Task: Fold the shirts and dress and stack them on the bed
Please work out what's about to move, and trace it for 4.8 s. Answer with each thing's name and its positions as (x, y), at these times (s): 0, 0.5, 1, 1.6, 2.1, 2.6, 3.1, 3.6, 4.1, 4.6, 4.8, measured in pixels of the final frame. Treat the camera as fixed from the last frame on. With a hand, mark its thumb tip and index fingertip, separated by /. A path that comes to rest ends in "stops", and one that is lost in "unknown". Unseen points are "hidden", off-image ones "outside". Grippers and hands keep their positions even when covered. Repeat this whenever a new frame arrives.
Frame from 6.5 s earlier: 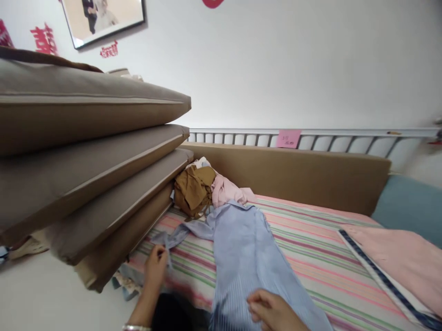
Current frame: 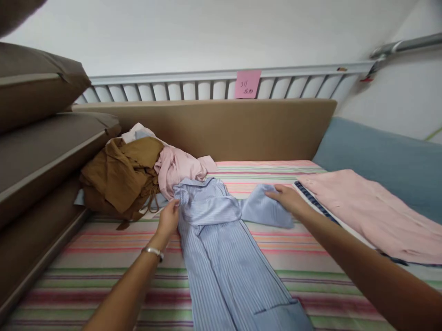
light blue striped shirt: (227, 250) (229, 255) (241, 278) (242, 300) (240, 304) (242, 312) (241, 307) outside (245, 310) (242, 304) (238, 300)
left hand: (176, 208)/(180, 202) (185, 201)/(185, 196) (196, 250)/(196, 240) outside/(225, 311) outside/(229, 324) (249, 330)/(233, 314) outside/(225, 288) (259, 322)/(273, 282) (222, 324)/(217, 311) (234, 303)/(259, 302) (259, 313)/(254, 311)
right hand: (266, 193)/(266, 193) (308, 253)/(295, 242) (312, 297)/(291, 282) outside/(289, 317) outside/(278, 326) outside outside (258, 299)/(247, 274) (297, 275)/(275, 246) (300, 284)/(297, 270) (306, 318)/(304, 303)

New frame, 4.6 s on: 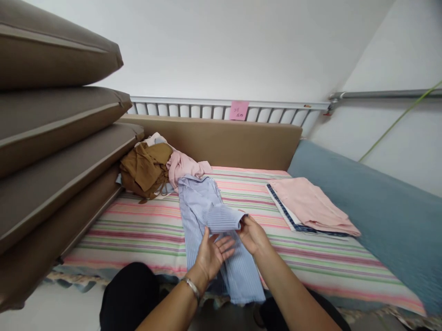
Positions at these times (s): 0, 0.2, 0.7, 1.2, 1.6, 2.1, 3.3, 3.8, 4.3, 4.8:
left hand: (209, 226)/(222, 232) (220, 229)/(218, 232) (231, 233)/(224, 228) (201, 236)/(210, 244) (209, 238)/(211, 236) (204, 242)/(207, 247) (205, 256)/(205, 255) (203, 266)/(197, 275) (203, 275)/(198, 277) (204, 277)/(204, 275)
right hand: (238, 215)/(239, 212) (239, 229)/(242, 228) (236, 254)/(232, 232) (239, 221)/(235, 217) (228, 254)/(228, 256) (228, 237)/(225, 237) (218, 250)/(219, 254) (220, 255)/(222, 260) (242, 258)/(242, 250) (248, 278)/(250, 284)

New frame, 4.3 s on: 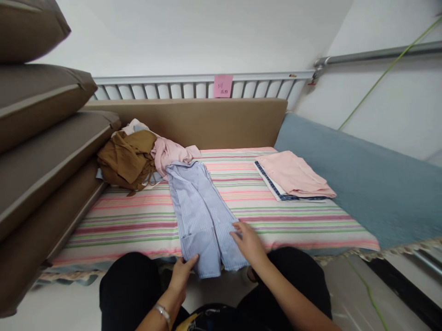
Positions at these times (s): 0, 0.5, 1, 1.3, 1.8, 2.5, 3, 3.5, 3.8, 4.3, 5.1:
light blue striped shirt: (202, 213) (203, 215) (209, 225) (215, 246) (200, 219) (194, 206) (195, 211) stops
left hand: (198, 252)/(194, 254) (198, 253)/(199, 252) (201, 253)/(202, 249) (198, 284)/(205, 276) (182, 244)/(182, 242) (194, 223)/(194, 210) (172, 239)/(168, 237) (171, 225)/(166, 222) (170, 207)/(166, 206) (179, 206)/(175, 209) (175, 209)/(171, 211)
right hand: (232, 232)/(232, 225) (239, 248)/(241, 252) (250, 244)/(244, 245) (271, 276)/(258, 274) (231, 219)/(229, 223) (207, 215)/(205, 204) (225, 217)/(227, 210) (227, 216)/(227, 211) (220, 200)/(222, 193) (216, 199)/(214, 198) (216, 201)/(218, 198)

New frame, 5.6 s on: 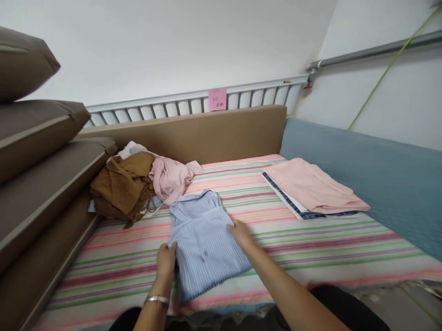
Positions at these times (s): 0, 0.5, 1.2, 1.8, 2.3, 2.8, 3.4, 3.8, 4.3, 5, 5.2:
left hand: (178, 239)/(176, 244) (179, 239)/(178, 246) (179, 252)/(179, 261) (175, 244)/(173, 242) (190, 234)/(187, 236) (190, 234)/(188, 232) (176, 252)/(176, 265) (175, 253)/(176, 257) (193, 256)/(197, 254) (201, 249)/(201, 234) (201, 251)/(202, 235)

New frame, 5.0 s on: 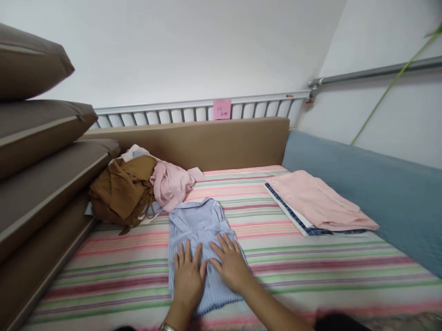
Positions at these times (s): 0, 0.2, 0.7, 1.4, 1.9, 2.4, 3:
light blue striped shirt: (204, 253) (201, 250) (204, 250) (206, 251) (208, 268) (209, 270) (210, 272)
left hand: (200, 261)/(200, 245) (199, 264)/(201, 246) (206, 260)/(203, 240) (213, 266)/(208, 244) (201, 279)/(200, 262) (183, 255)/(193, 252) (185, 261)/(191, 259)
right hand: (210, 260)/(209, 243) (212, 256)/(210, 241) (206, 199)/(207, 195) (206, 199)/(206, 198) (241, 253)/(233, 256) (246, 254)/(235, 254) (243, 250)/(233, 249)

